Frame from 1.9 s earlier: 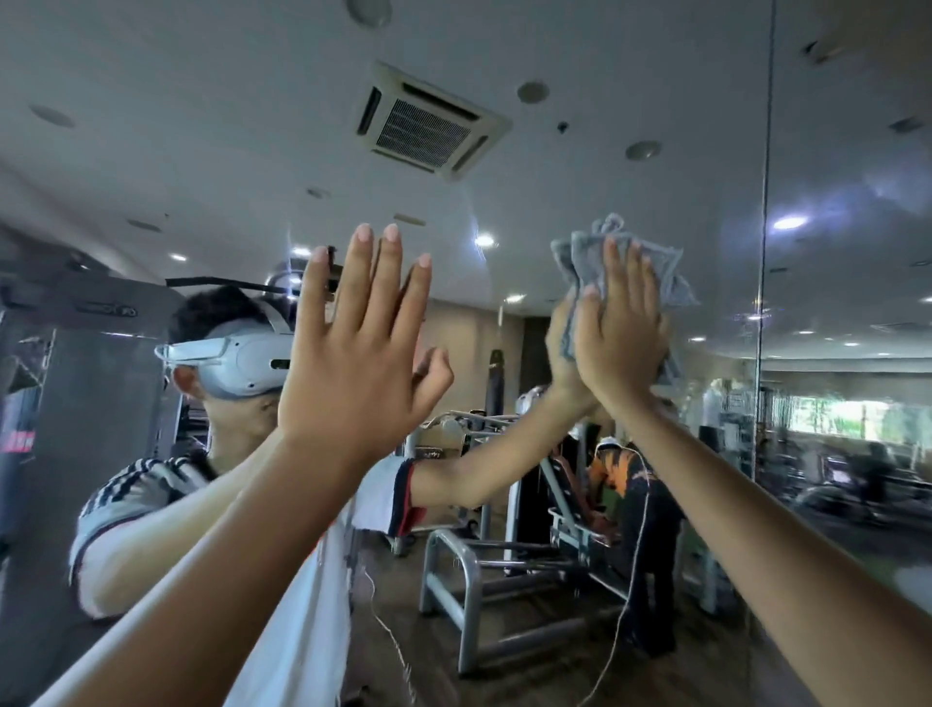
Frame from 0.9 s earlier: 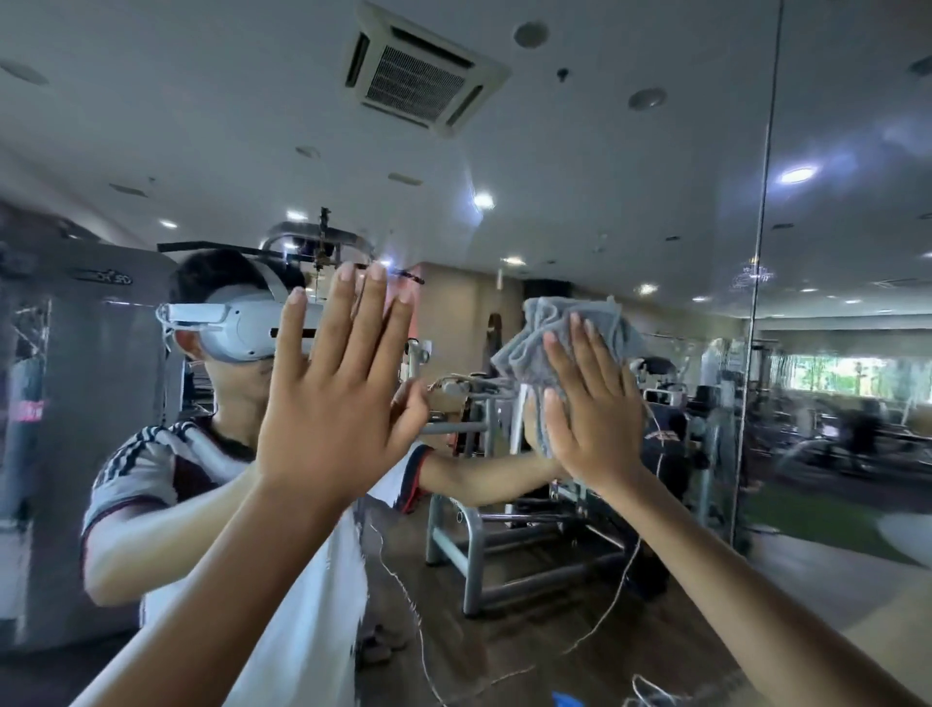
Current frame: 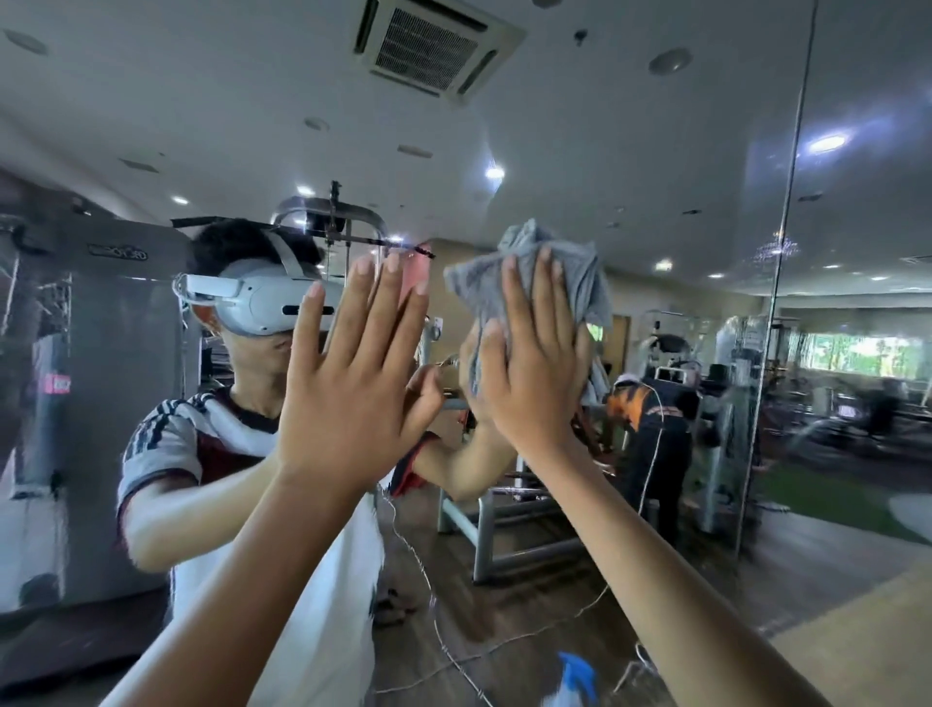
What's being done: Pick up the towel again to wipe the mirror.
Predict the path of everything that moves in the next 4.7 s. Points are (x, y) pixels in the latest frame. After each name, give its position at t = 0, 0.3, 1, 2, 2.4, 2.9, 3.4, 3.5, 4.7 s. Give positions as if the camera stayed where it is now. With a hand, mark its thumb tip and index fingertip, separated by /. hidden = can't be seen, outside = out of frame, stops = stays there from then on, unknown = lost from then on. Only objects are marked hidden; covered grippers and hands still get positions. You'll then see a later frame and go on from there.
gray towel: (532, 299) (597, 388) (579, 392) (583, 499) (523, 569) (499, 579) (518, 574) (515, 615) (497, 532)
left hand: (432, 359)/(410, 276) (414, 413)/(395, 333) (406, 424)/(388, 346) (404, 505)/(391, 431) (400, 508)/(389, 437) (404, 566)/(382, 499) (387, 620)/(374, 557) (383, 620)/(374, 556) (362, 543)/(353, 477)
right hand: (503, 314)/(520, 258) (577, 402)/(598, 350) (556, 399)/(607, 358) (556, 523)/(571, 474) (506, 604)/(499, 549) (470, 625)/(464, 566) (484, 605)/(502, 544) (490, 644)/(491, 587) (481, 563)/(469, 511)

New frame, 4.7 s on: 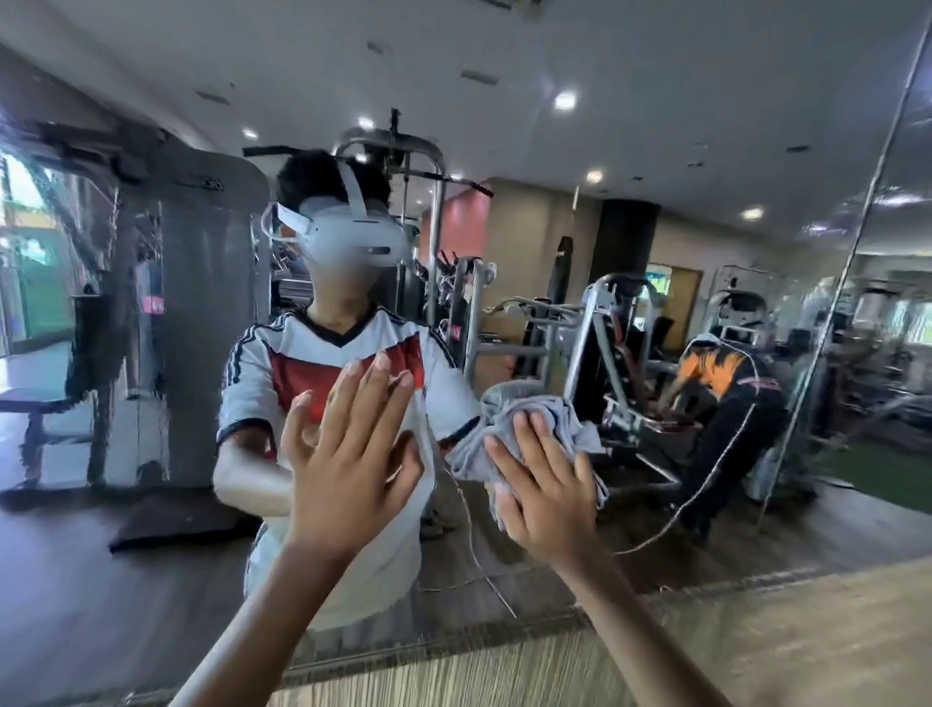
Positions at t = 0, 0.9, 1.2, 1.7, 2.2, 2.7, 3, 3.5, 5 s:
gray towel: (524, 437) (630, 183) (559, 253) (567, 83) outside outside outside outside (495, 96)
left hand: (403, 430)/(398, 372) (395, 254)/(372, 184) (404, 205)/(383, 136) (403, 68)/outside outside outside outside outside (269, 18)/outside
right hand: (507, 462)/(500, 416) (597, 197)/(620, 145) (541, 305)/(518, 251) (532, 129)/(534, 57) outside outside outside outside (479, 145)/(465, 72)

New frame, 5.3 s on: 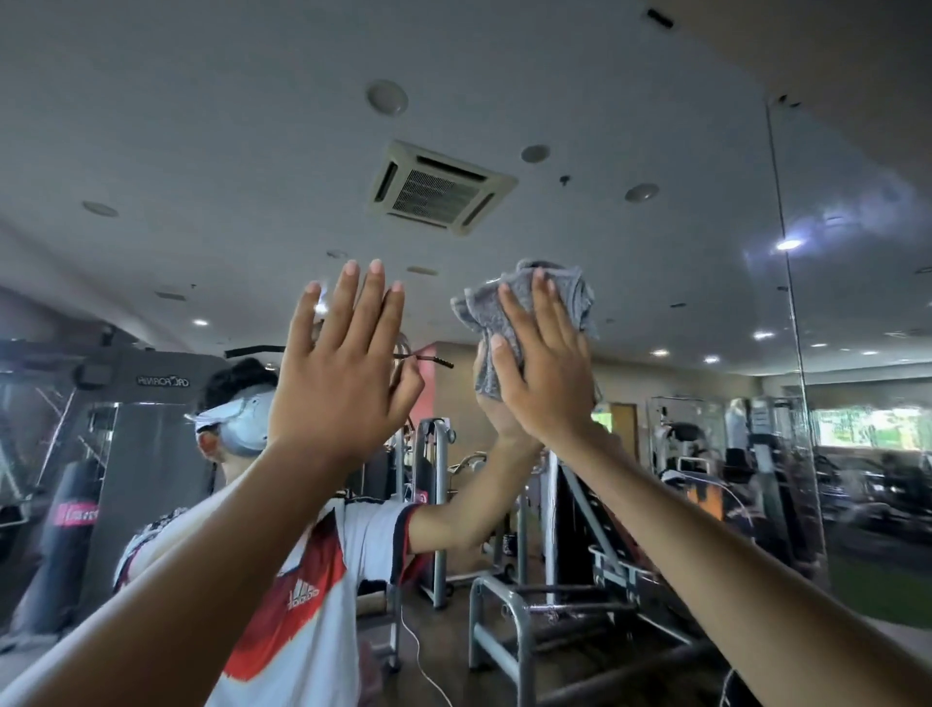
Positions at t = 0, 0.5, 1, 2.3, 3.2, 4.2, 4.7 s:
gray towel: (527, 313) (564, 345) (581, 447) (571, 508) outside outside outside
left hand: (414, 352)/(384, 279) (398, 434)/(378, 358) (379, 507)/(362, 433) (360, 628)/(343, 545) outside/(327, 629) outside/(314, 690) outside/(316, 692)
right hand: (502, 331)/(510, 281) (540, 356)/(552, 317) (568, 467)/(571, 417) (548, 519)/(568, 471) outside outside outside

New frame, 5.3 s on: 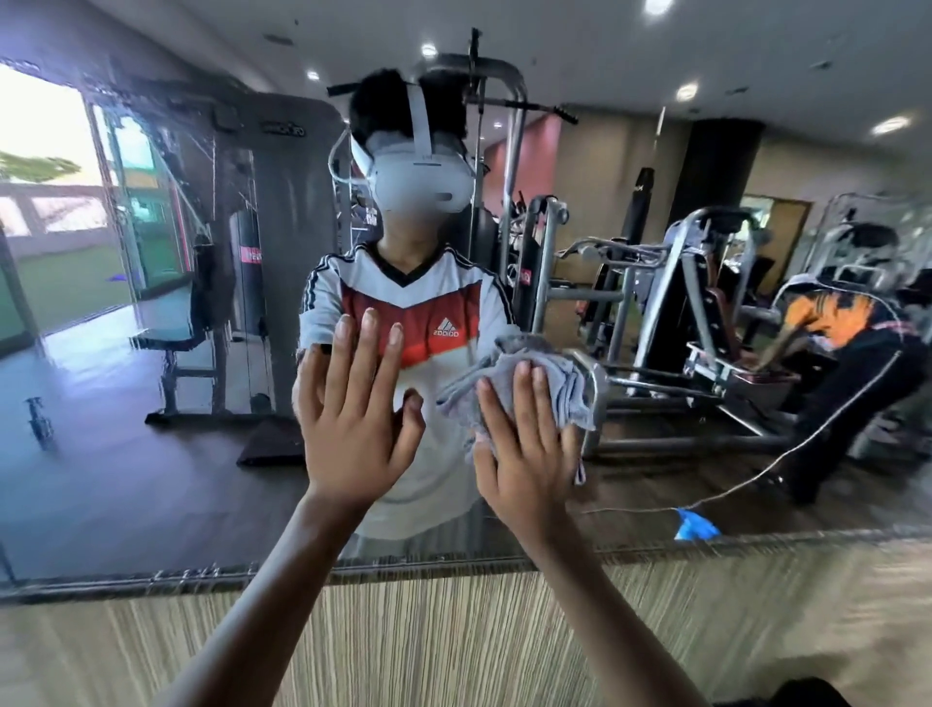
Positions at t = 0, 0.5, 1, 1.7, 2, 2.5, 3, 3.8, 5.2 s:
gray towel: (520, 394) (552, 247) (629, 86) outside outside outside outside outside outside
left hand: (408, 383)/(385, 323) (404, 304)/(386, 234) (410, 170)/(375, 94) outside outside outside outside outside outside
right hand: (487, 425)/(492, 374) (504, 276)/(520, 214) (569, 124)/(603, 39) outside outside outside outside outside outside

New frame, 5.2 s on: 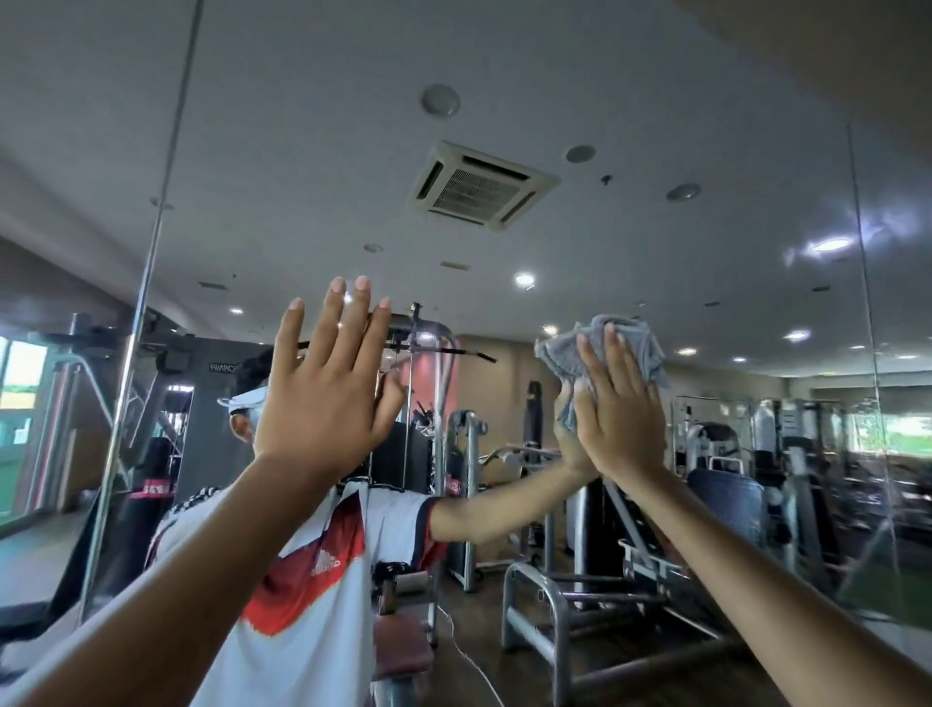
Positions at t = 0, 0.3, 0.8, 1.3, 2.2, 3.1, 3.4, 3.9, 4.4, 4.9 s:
gray towel: (601, 360) (498, 384) (537, 385) (571, 448) (544, 693) (593, 597) outside outside (501, 701) (493, 579)
left hand: (391, 368)/(371, 296) (392, 411)/(373, 336) (386, 487)/(364, 412) (382, 537)/(365, 460) (381, 605)/(366, 532) (387, 677)/(375, 600) outside/(353, 649) outside/(336, 675) outside (362, 611)/(357, 543)
right hand: (589, 374)/(586, 336) (473, 416)/(475, 358) (506, 405)/(522, 356) (544, 456)/(556, 412) outside/(518, 660) (559, 606)/(585, 562) outside outside/(486, 695) outside/(476, 664) (458, 615)/(467, 553)

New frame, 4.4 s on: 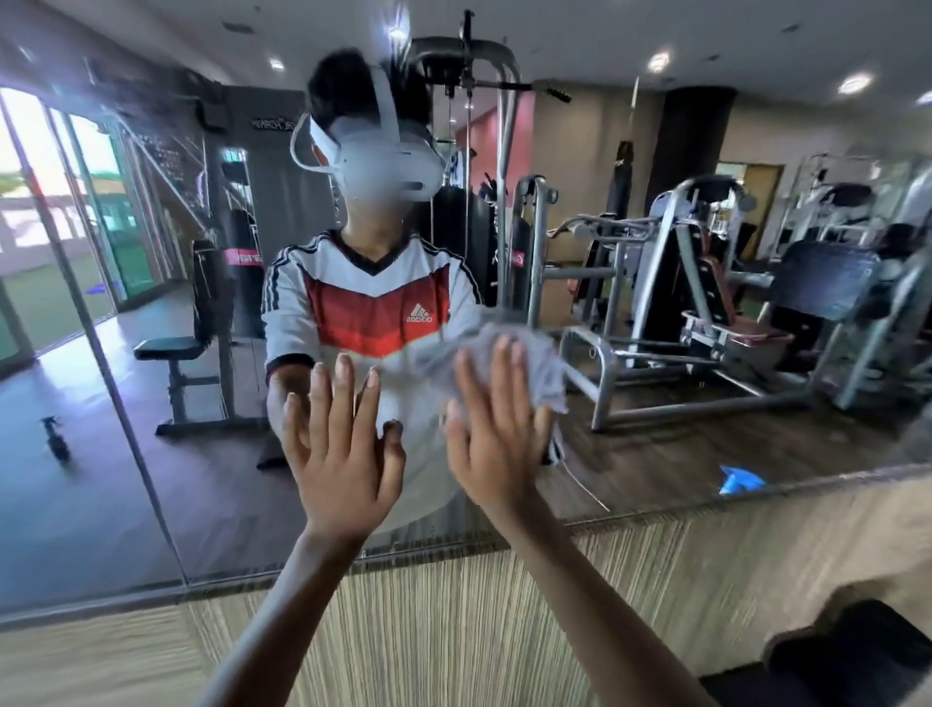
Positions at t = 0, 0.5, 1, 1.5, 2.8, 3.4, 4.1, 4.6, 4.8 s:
gray towel: (492, 373) (487, 265) (525, 92) outside outside outside outside outside (367, 59)
left hand: (389, 421)/(365, 366) (346, 285)/(330, 218) (337, 219)/(302, 130) (308, 1)/outside outside outside outside (111, 13)/outside (113, 36)/outside
right hand: (457, 394)/(470, 343) (449, 299)/(457, 236) (471, 130)/(484, 50) outside outside outside outside outside (350, 146)/(279, 71)

